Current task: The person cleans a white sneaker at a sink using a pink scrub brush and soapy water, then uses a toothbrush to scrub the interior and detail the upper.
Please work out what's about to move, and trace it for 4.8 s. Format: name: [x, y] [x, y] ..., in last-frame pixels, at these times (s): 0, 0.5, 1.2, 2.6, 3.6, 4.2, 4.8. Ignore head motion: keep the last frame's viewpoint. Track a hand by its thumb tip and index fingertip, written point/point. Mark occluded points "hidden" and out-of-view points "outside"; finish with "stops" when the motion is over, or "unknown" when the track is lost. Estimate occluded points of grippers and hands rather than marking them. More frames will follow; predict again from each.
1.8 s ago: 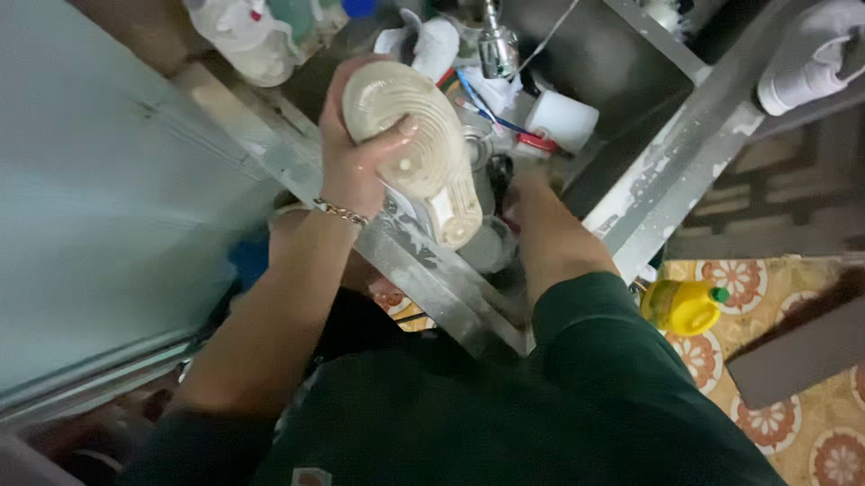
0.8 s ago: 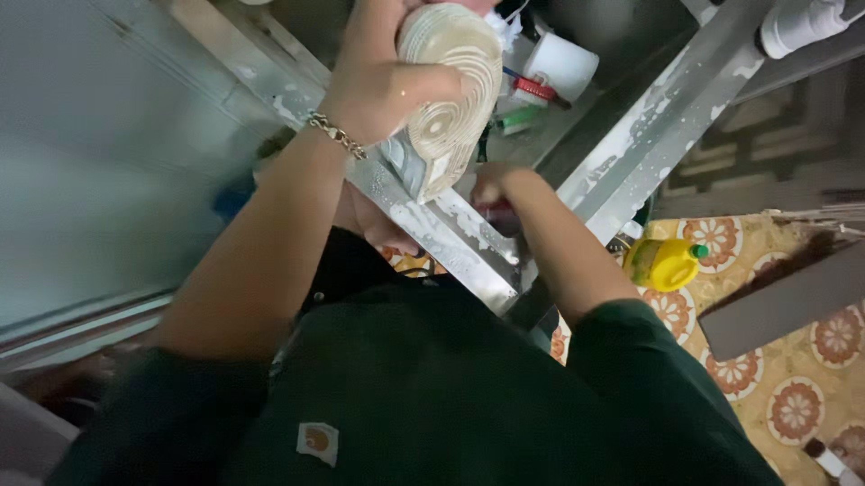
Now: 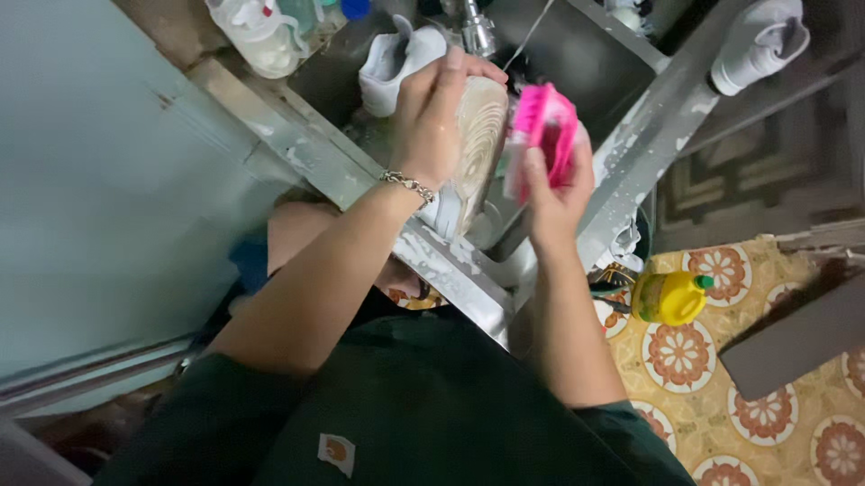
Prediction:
white sneaker: [470, 155] [476, 160] [479, 175] [464, 185] [482, 165] [478, 160] [457, 151]
pink scrub brush: [543, 138] [534, 124] [516, 144] [502, 141] [526, 148] [503, 164] [481, 163]
left hand: [455, 50]/[495, 82] [487, 73]/[462, 98] [498, 78]/[477, 99] [499, 90]/[488, 107] [491, 82]/[464, 110] [492, 83]/[473, 103] [447, 81]/[430, 107]
right hand: [523, 148]/[543, 118] [500, 148]/[524, 148] [512, 143]/[526, 141] [495, 146]/[518, 139] [501, 166]/[510, 172] [498, 169]/[508, 174] [474, 173]/[484, 169]

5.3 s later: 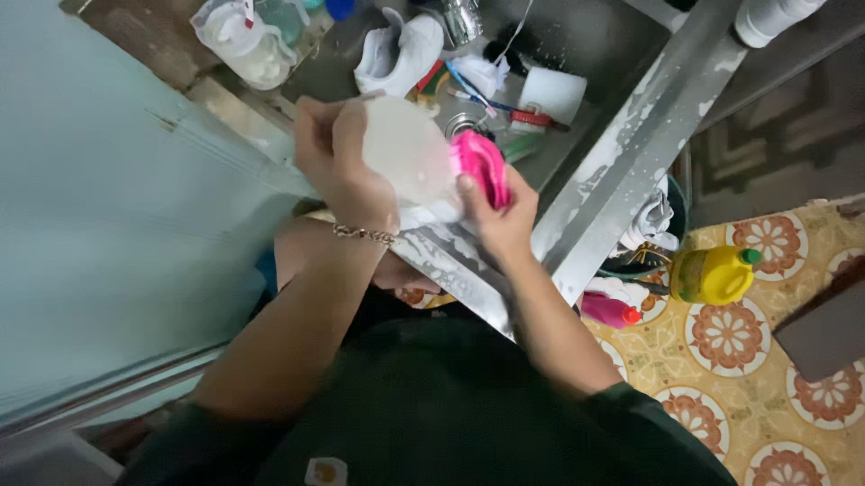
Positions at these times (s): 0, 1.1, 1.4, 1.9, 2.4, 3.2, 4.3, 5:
white sneaker: [409, 159] [365, 236] [375, 238] [364, 239] [363, 244] [371, 242] [365, 234] [366, 231]
pink scrub brush: [481, 167] [442, 169] [454, 167] [448, 175] [407, 220] [451, 173] [414, 220] [443, 156]
left hand: [362, 105]/[360, 128] [363, 264]/[329, 211] [371, 267]/[336, 214] [366, 271]/[333, 218] [369, 274]/[337, 219] [362, 279]/[335, 227] [366, 275]/[337, 230] [356, 279]/[337, 233]
right hand: [448, 184]/[460, 167] [434, 184]/[449, 180] [442, 184]/[455, 182] [428, 192]/[446, 192] [407, 221]/[430, 212] [411, 207]/[428, 192] [407, 214]/[428, 212] [416, 178]/[432, 180]

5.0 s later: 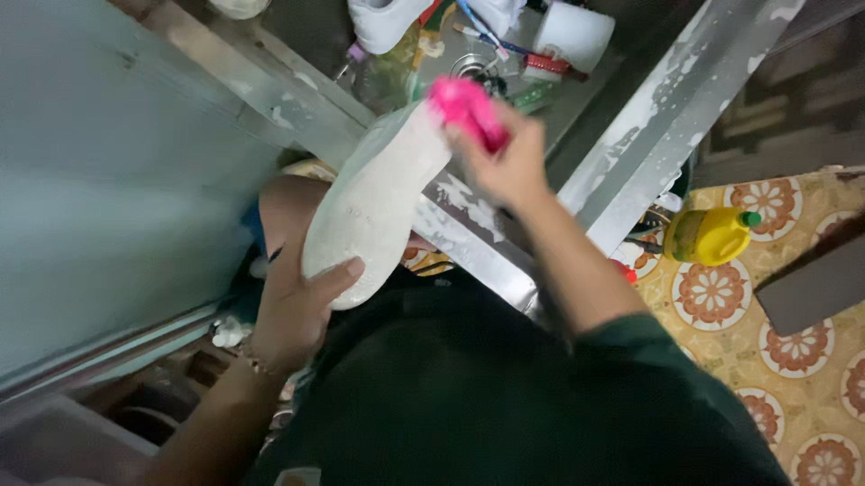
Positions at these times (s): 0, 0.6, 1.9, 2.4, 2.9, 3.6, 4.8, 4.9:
white sneaker: [378, 200] [382, 193] [421, 157] [428, 154] [423, 158] [444, 150] [411, 168] [415, 156]
pink scrub brush: [468, 112] [487, 123] [511, 133] [503, 129] [468, 160] [479, 165] [462, 180] [505, 121]
left hand: [370, 257]/[344, 200] [368, 249]/[339, 186] [399, 226]/[407, 175] [400, 220]/[411, 168] [404, 223]/[410, 170] [449, 230]/[420, 124] [395, 227]/[403, 191] [394, 222]/[406, 195]
right hand: [435, 138]/[452, 140] [503, 134]/[523, 140] [509, 161]/[504, 108] [510, 115]/[518, 139] [483, 132]/[499, 158] [481, 153]/[491, 189] [463, 152]/[496, 163] [483, 123]/[516, 140]

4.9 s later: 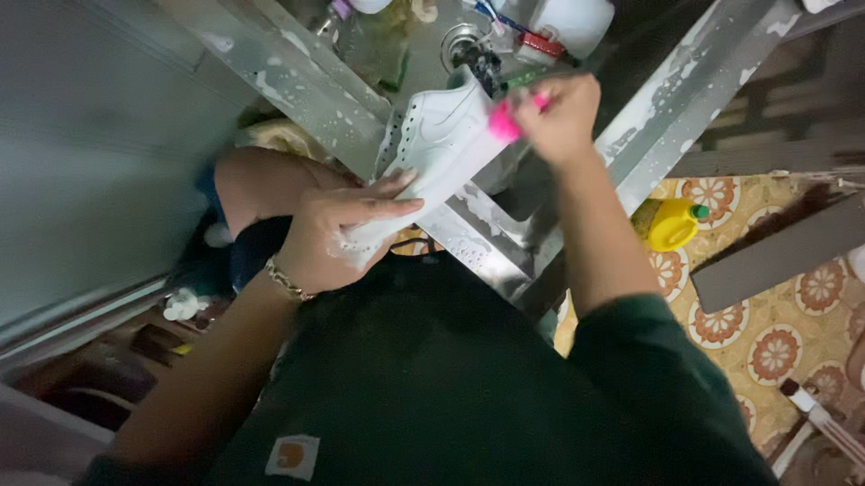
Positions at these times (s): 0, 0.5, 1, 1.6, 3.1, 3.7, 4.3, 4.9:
white sneaker: [432, 155] [430, 148] [434, 144] [398, 129] [493, 148] [502, 143] [476, 137] [479, 152]
pink scrub brush: [514, 116] [452, 173] [526, 114] [543, 130] [566, 201] [501, 197] [469, 200] [486, 180]
left hand: [405, 224]/[420, 197] [396, 224]/[408, 197] [376, 217]/[391, 179] [487, 169]/[512, 70] [545, 130]/[614, 76] [523, 196]/[500, 96] [489, 174]/[448, 112] [474, 203]/[455, 146]
right hand: [492, 116]/[522, 136] [470, 141]/[496, 152] [534, 91]/[538, 127] [576, 96]/[558, 144] [604, 191]/[603, 206] [507, 181]/[522, 207] [479, 194]/[497, 196] [482, 171]/[504, 184]

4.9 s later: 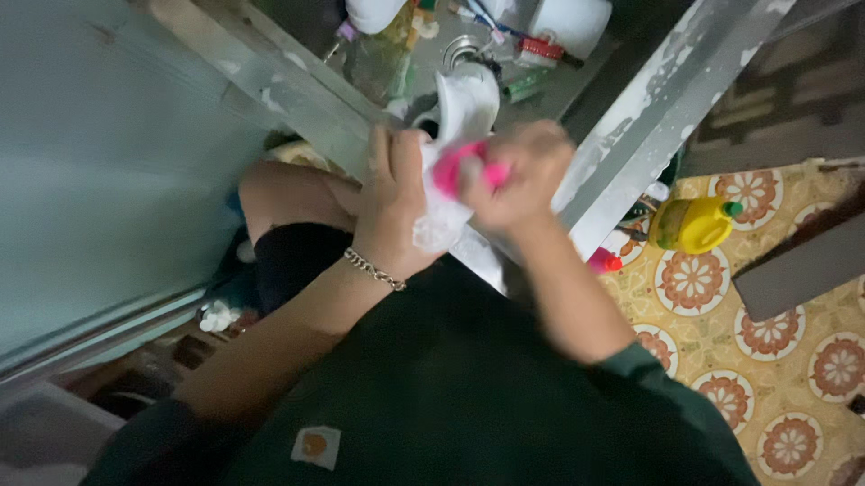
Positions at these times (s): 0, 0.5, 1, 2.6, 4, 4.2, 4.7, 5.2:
white sneaker: [453, 142] [454, 157] [448, 148] [380, 196] [371, 191] [384, 182] [364, 184] [372, 148]
pink scrub brush: [466, 170] [487, 150] [467, 176] [444, 181] [445, 170] [488, 109] [457, 154] [524, 98]
left hand: [454, 193]/[427, 137] [461, 183]/[439, 158] [449, 200]/[417, 154] [356, 178]/[325, 181] [308, 188]/[327, 186] [301, 167]/[319, 182] [303, 178]/[320, 178] [322, 193]/[308, 119]
right hand: [459, 161]/[486, 174] [473, 155]/[498, 176] [457, 177]/[484, 190] [456, 180]/[467, 185] [456, 136]/[482, 157] [473, 97]/[500, 126] [466, 119]/[483, 147] [519, 71]/[525, 105]

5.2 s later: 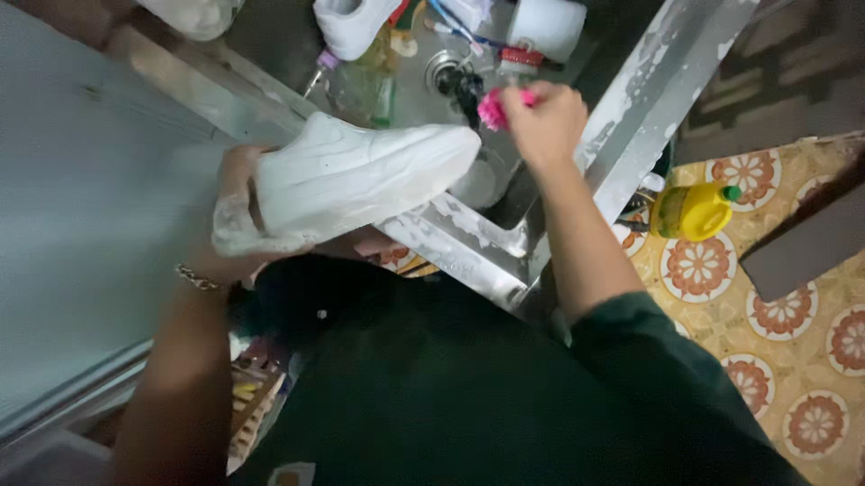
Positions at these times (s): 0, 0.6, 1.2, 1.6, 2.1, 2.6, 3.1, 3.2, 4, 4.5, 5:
white sneaker: [354, 175] [373, 173] [364, 136] [387, 152] [452, 163] [428, 163] [392, 168] [370, 176] [297, 161] [398, 113] [416, 97]
pink scrub brush: [501, 107] [526, 133] [489, 195] [528, 165] [458, 224] [490, 166] [437, 167] [481, 120] [473, 167] [472, 66] [431, 104]
left hand: [308, 226]/[287, 153] [442, 203]/[459, 154] [472, 194]/[491, 151] [481, 186]/[498, 154] [467, 181]/[477, 158] [458, 206]/[453, 164] [389, 200]/[368, 166] [365, 194]/[338, 159] [255, 178]/[183, 133] [427, 63]/[378, 25] outside/[383, 34]
right hand: [494, 82]/[504, 114] [549, 101]/[532, 131] [480, 193]/[511, 198] [517, 165]/[544, 175] [463, 199]/[487, 216] [456, 186]/[488, 203] [458, 160]/[471, 171] [474, 108]/[490, 126] [477, 174]/[484, 174] [482, 64]/[482, 60] [455, 79]/[466, 111]

